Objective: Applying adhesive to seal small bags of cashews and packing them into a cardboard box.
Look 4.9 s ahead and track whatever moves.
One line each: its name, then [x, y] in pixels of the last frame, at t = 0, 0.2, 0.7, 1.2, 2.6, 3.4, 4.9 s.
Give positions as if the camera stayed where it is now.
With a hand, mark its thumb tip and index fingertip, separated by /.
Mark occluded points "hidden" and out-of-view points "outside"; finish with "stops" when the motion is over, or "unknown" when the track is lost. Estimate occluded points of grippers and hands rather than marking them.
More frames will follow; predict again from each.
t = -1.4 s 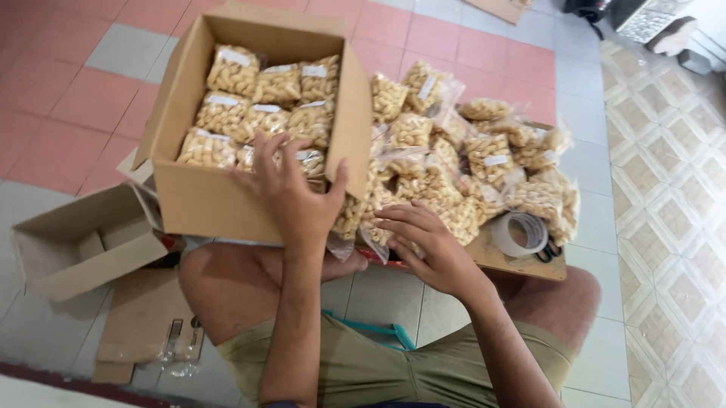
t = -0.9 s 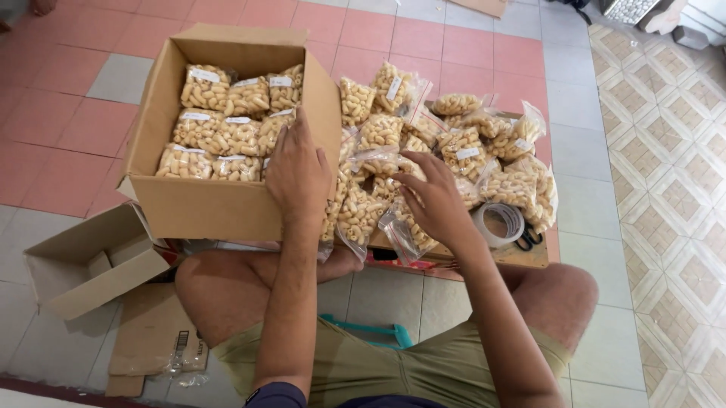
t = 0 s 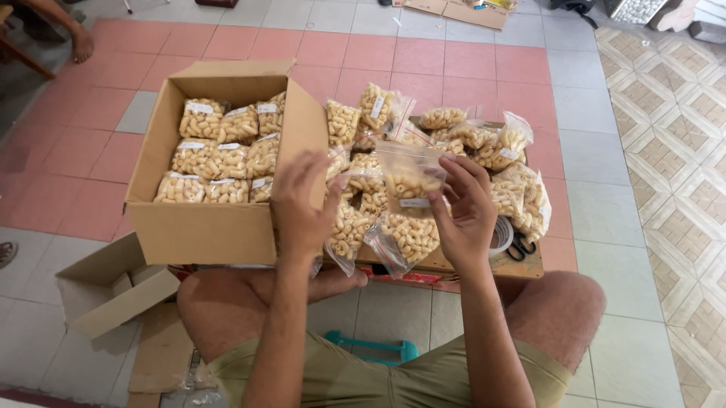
small clear bag of cashews: [411, 181] [395, 192] [396, 201] [393, 203] [403, 211] [423, 226] [362, 206]
left hand: [338, 178]/[333, 157] [381, 196]/[381, 179] [374, 195]/[369, 175] [373, 202]/[378, 209] [380, 200]/[381, 209] [423, 217]/[430, 201] [351, 226]/[331, 179]
right hand: [429, 189]/[440, 158] [418, 204]/[430, 169] [402, 218]/[399, 197] [402, 233]/[400, 203] [386, 237]/[402, 203] [413, 244]/[426, 208] [353, 233]/[371, 186]

